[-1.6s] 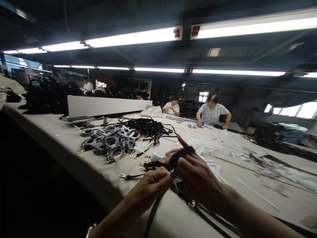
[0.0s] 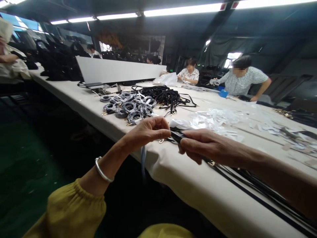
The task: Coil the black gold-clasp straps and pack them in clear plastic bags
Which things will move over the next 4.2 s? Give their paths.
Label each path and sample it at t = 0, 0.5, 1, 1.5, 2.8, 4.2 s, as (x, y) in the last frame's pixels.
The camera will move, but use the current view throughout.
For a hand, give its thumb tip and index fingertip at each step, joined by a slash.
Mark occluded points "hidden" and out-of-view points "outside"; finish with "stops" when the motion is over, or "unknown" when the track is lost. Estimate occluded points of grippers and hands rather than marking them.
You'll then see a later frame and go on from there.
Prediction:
black gold-clasp strap in clear sleeve: (178, 136) (218, 128) (218, 142) (222, 161) (227, 144) (211, 170)
left hand: (175, 133)/(170, 135) (212, 149)/(210, 157) (214, 163)/(211, 165) (214, 161)/(210, 172) (222, 176)/(218, 180) (203, 177)/(212, 173)
right hand: (180, 139)/(186, 153) (229, 118)/(213, 115) (214, 152)/(210, 155) (244, 151)/(225, 170) (237, 141)/(220, 136) (217, 184)/(210, 183)

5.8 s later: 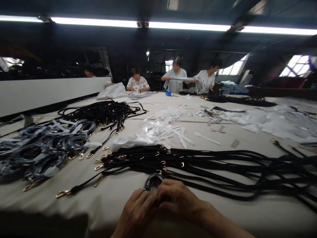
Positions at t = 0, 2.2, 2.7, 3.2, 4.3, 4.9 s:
black gold-clasp strap in clear sleeve: (154, 183) hidden hidden (149, 175) (147, 189) (146, 183)
white tie strip: (208, 139) (208, 139) (202, 135) (197, 134) (152, 213) (146, 197)
right hand: (160, 209)/(160, 206) (187, 133)/(188, 132) (202, 134)/(204, 133) (193, 138)/(195, 141) (154, 211)/(156, 219) (151, 195)/(155, 192)

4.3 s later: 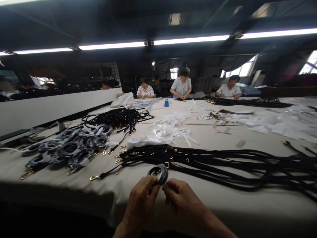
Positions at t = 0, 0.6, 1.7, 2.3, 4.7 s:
black gold-clasp strap in clear sleeve: (158, 175) (157, 171) (155, 170) (152, 171) hidden
white tie strip: (162, 184) (157, 176) (158, 175) hidden hidden
left hand: (157, 184)/(159, 183) (157, 180)/(157, 179) (156, 182)/(160, 180) (154, 183)/(158, 189) (127, 139)/(126, 139)
right hand: (164, 190)/(166, 197) (161, 178)/(164, 178) (160, 178)/(158, 174) (154, 173)/(154, 175) unknown

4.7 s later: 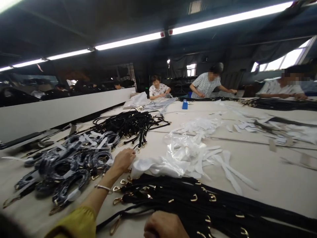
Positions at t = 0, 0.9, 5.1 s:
bunch of clear plastic bags: (173, 155) (182, 155) (156, 144)
left hand: (137, 157)/(135, 156) (172, 152)/(168, 155) (152, 149)/(153, 146)

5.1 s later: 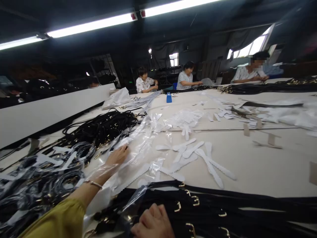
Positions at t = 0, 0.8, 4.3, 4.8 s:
bunch of clear plastic bags: (136, 149) (122, 164) stops
clear plastic sleeve bag: (134, 200) (134, 208) hidden hidden
left hand: (132, 155)/(133, 151) outside unknown
right hand: (134, 223)/(137, 232) (137, 237)/(133, 236) outside outside

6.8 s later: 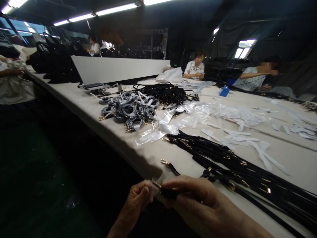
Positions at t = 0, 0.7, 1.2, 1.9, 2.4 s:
clear plastic sleeve bag: (152, 190) (151, 200) (156, 194) (163, 196) hidden
black gold-clasp strap: (169, 192) (164, 200) (165, 197) (168, 194) (169, 197)
left hand: (148, 185)/(154, 198) (150, 191)/(159, 204) (159, 195)/(161, 198) (165, 195)/(167, 200) (175, 215)/(170, 192)
right hand: (173, 200)/(162, 190) (169, 205)/(154, 196) (171, 199)/(163, 199) (172, 199)/(174, 205) (178, 212)/(164, 212)

